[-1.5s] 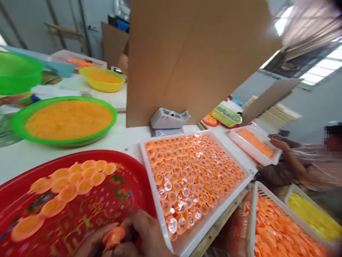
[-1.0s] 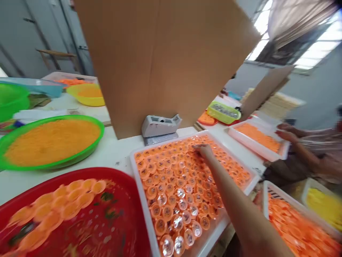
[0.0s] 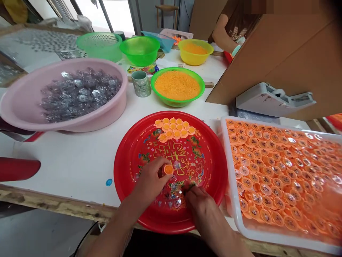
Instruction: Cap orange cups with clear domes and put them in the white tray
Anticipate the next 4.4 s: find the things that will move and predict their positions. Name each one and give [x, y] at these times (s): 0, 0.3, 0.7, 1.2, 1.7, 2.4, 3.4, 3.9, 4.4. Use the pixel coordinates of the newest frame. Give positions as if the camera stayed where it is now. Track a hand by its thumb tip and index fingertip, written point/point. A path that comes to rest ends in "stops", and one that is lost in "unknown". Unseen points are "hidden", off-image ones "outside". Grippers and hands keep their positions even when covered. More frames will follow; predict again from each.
orange cup: [168, 170] [180, 187] [184, 187] [163, 178] [171, 184] [167, 182] [163, 173] [159, 172] [172, 177]
clear dome: hidden hidden hidden hidden hidden hidden hidden [175, 177] [181, 183]
left hand: [170, 173]/[172, 168] [181, 190]/[183, 189] [183, 189]/[187, 185] [165, 181]/[166, 172] [171, 186]/[177, 180] [173, 188]/[172, 178] [169, 174]/[166, 167] [165, 172]/[163, 166] [177, 182]/[177, 169]
right hand: [194, 199]/[185, 204] [193, 191]/[189, 195] [202, 185]/[194, 185] [189, 200]/[177, 197] [196, 202]/[186, 207] [181, 170]/[175, 167] [184, 171]/[175, 170] [181, 169]/[175, 172] [182, 176]/[183, 177]

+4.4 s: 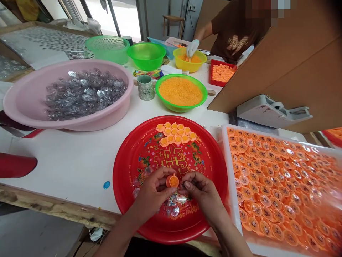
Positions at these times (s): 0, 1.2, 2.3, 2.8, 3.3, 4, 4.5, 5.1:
orange cup: [173, 182] [189, 189] [266, 164] [291, 157] hidden hidden hidden hidden
orange cup: [164, 142] [164, 142] [164, 142] [164, 142] [163, 140] [159, 169] [161, 171] [176, 179]
clear dome: [182, 188] [189, 193] hidden hidden hidden hidden hidden hidden
clear dome: hidden hidden hidden hidden hidden hidden [172, 200] [186, 195]
left hand: [178, 187]/[177, 174] [187, 192]/[193, 183] unknown
right hand: [184, 182]/[184, 183] [195, 193]/[195, 187] unknown

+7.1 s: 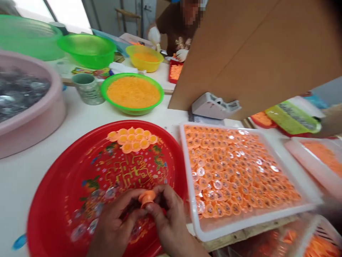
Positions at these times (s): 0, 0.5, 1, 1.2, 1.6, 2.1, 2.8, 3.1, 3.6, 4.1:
orange cup: [148, 198] [235, 148] hidden hidden hidden hidden hidden hidden hidden hidden
orange cup: [127, 148] [127, 148] [128, 149] [131, 148] [129, 163] [124, 176] [115, 194] [118, 197] [110, 192] [116, 193]
right hand: [148, 205]/[150, 203] [244, 139]/[241, 143] [217, 168]/[216, 161] [169, 212]/[161, 215] [143, 219]/[131, 222] [142, 219]/[132, 217] [138, 218]/[129, 218] [146, 210]/[133, 214] [125, 232]/[112, 234] [145, 224]/[135, 221]

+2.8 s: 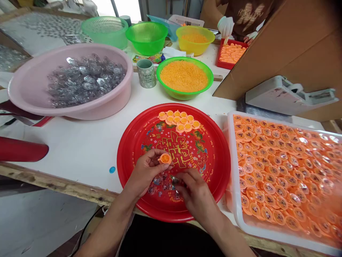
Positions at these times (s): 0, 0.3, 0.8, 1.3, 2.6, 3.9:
orange cup: [165, 159] [167, 162] [161, 156] [166, 159] [185, 177] [191, 176]
clear dome: hidden hidden hidden [176, 184] [194, 181] [190, 180]
left hand: [173, 163]/[168, 156] [174, 165]/[170, 157] [166, 159]/[162, 152] [172, 162]/[168, 155] [190, 184]/[191, 173] [194, 181]/[200, 166]
right hand: [180, 183]/[174, 181] [185, 180]/[175, 179] [168, 189]/[160, 187] [184, 190]/[178, 185] [196, 177]/[196, 178] [196, 180]/[198, 179]

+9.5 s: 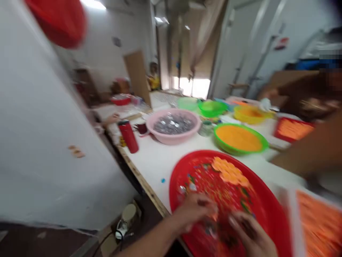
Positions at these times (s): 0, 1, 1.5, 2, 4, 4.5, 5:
orange cup: [213, 213] [221, 213] [222, 216] [222, 219] hidden hidden hidden
orange cup: hidden [230, 176] [230, 176] [230, 176] [230, 176] [230, 176] [217, 188]
right hand: [232, 215]/[235, 216] [233, 231]/[235, 229] unknown

